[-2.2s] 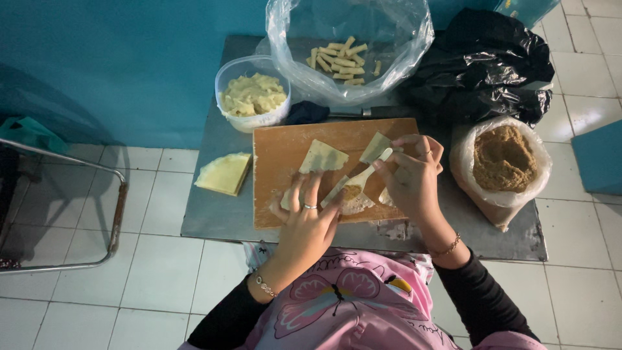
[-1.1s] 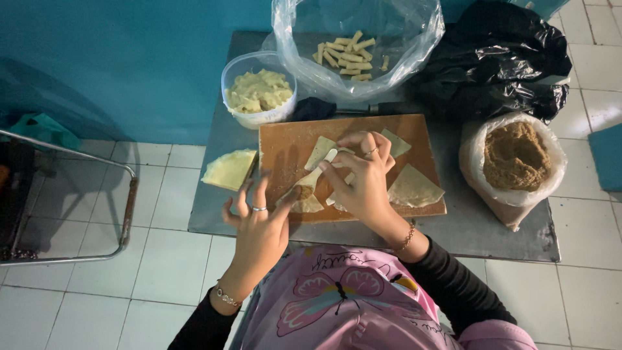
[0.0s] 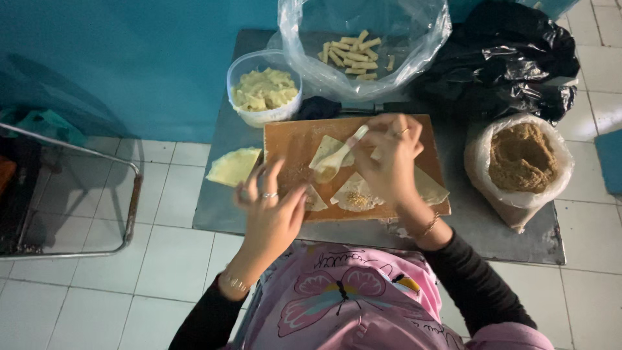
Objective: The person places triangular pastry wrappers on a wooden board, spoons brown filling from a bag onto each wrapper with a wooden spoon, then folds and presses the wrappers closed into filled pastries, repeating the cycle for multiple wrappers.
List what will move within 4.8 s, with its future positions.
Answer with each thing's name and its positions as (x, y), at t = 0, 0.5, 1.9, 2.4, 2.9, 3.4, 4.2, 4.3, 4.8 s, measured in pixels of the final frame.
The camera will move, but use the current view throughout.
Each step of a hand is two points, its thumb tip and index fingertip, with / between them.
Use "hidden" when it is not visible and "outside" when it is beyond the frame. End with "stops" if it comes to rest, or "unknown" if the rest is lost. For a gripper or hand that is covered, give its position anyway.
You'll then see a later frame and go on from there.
small wooden spoon: (340, 154) (347, 128) (401, 127) (445, 174) (421, 126) (402, 126) (401, 127) (402, 125) (461, 122)
left hand: (302, 198)/(307, 185) (323, 166)/(336, 142) (333, 177)/(339, 156) (389, 207)/(419, 184) (369, 174)/(395, 158) (371, 151)/(393, 134) (365, 159)/(387, 138) (367, 159)/(386, 138) (380, 164)/(384, 149)
right hand: (350, 145)/(360, 146) (357, 119)/(367, 118) (422, 121)/(424, 117) (467, 168)/(475, 167) (440, 119)/(444, 115) (418, 120)/(419, 113) (418, 119)/(420, 112) (418, 120)/(419, 112) (483, 132)/(488, 127)

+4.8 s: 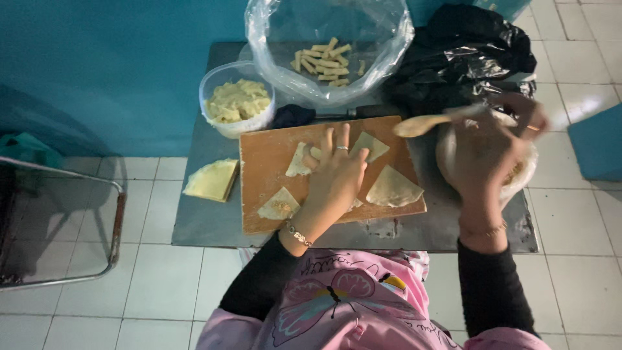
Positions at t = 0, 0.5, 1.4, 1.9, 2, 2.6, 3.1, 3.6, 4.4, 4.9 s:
small wooden spoon: (434, 121) (509, 160) (428, 168) (420, 172) (419, 172) (444, 169) (502, 149) stops
triangular pastry wrapper: (354, 203) (354, 203) (354, 203) (354, 203) (354, 203) (354, 203) (354, 203) (354, 203) (337, 195) (336, 193)
left hand: (361, 166)/(364, 152) (366, 156)/(363, 144) (373, 204)/(400, 189) (377, 208)/(406, 182) (377, 210)/(404, 185) (380, 207)/(392, 189) (358, 188)/(349, 176) (323, 206)/(313, 195) (329, 213)/(334, 192) (333, 212)/(340, 192)
right hand: (455, 129)/(460, 124) (530, 170)/(536, 169) (445, 158)/(455, 160) (432, 171)/(438, 172) (432, 173)/(439, 172) (466, 177)/(470, 180) (514, 162)/(519, 159) (364, 207)/(367, 193) (354, 204)/(358, 193) (356, 210)/(356, 187)

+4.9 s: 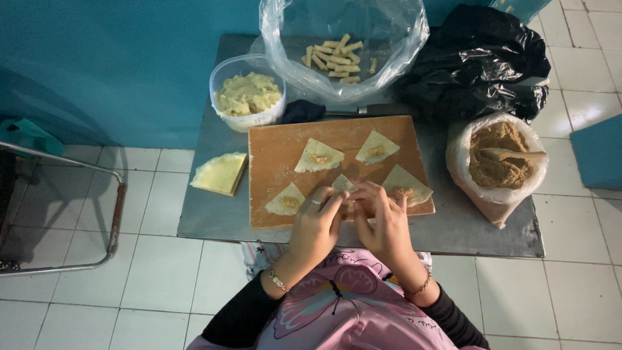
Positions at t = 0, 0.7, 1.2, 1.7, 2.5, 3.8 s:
left hand: (337, 209)/(346, 190) (337, 211)/(340, 201) (336, 202)/(338, 196) (332, 198)/(338, 185) (335, 200)/(338, 196) (339, 195)/(338, 189)
right hand: (360, 208)/(361, 186) (357, 217)/(359, 181) (357, 201)/(357, 193) (355, 205)/(351, 193) (346, 206)/(350, 196) (351, 198)/(347, 191)

